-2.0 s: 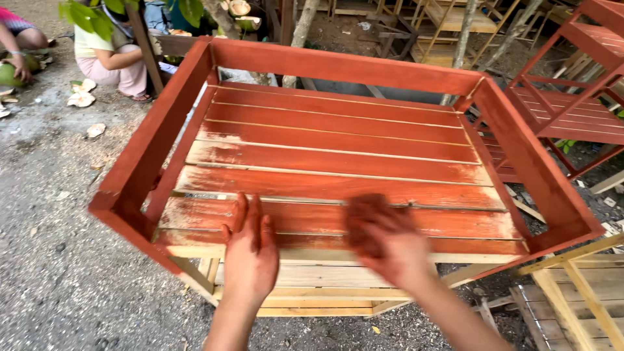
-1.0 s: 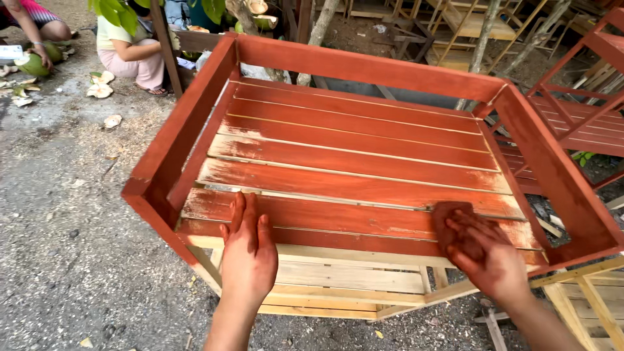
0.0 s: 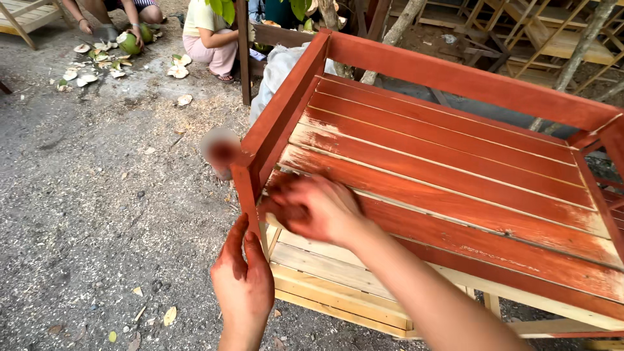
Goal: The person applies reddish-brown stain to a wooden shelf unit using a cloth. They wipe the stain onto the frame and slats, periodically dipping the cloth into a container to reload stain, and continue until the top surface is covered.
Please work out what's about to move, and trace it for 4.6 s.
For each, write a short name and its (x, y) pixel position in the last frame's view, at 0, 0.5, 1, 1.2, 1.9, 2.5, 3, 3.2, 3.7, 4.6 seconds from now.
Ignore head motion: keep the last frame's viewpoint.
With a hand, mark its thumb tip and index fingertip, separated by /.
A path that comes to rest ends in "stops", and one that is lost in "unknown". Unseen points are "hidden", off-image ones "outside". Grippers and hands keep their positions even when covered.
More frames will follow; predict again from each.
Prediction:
stain-soaked cloth: (286, 198) (295, 172) (326, 211) (328, 153) (332, 170) (334, 161) (317, 163) (312, 157) (355, 157) (300, 140)
left hand: (248, 233)/(244, 217) (238, 236)/(234, 218) (267, 219)/(267, 202) (281, 212)/(277, 193) (292, 199)/(286, 158) (300, 198)/(286, 172) (307, 179)/(281, 157) (308, 173)/(282, 146) (316, 173)/(295, 144) (307, 176)/(281, 146)
right hand: (292, 222)/(279, 199) (293, 184)/(289, 168) (328, 226)/(315, 209) (324, 175)/(319, 157) (334, 185)/(323, 171) (336, 173)/(329, 161) (326, 178)/(313, 165) (319, 171)/(308, 159) (358, 170)/(352, 155) (297, 152)/(289, 137)

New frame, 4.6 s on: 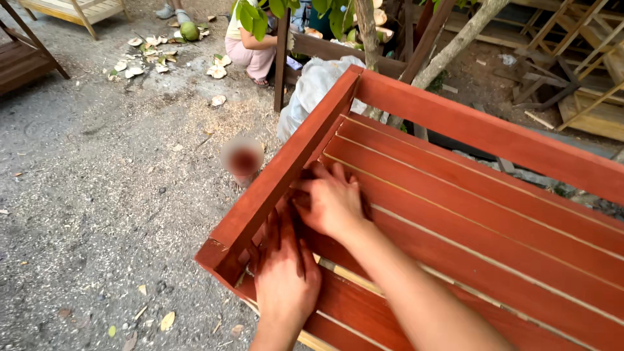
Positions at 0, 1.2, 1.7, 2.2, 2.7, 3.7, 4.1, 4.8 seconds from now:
stain-soaked cloth: (306, 193) (329, 202) (305, 199) (394, 184) (319, 172) (349, 133) (345, 157) (414, 205)
left hand: (304, 243)/(280, 205) (306, 241)/(279, 208) (303, 242)/(276, 207) (312, 240)/(296, 209) (329, 237)/(307, 203) (329, 235)/(307, 203) (329, 236)/(308, 202) (349, 205)/(335, 175)
right hand: (300, 206)/(294, 187) (328, 220)/(320, 202) (306, 209)/(296, 191) (384, 189)/(383, 174) (313, 179)/(312, 164) (337, 137)/(342, 127) (336, 165)/(335, 149) (414, 211)/(412, 193)

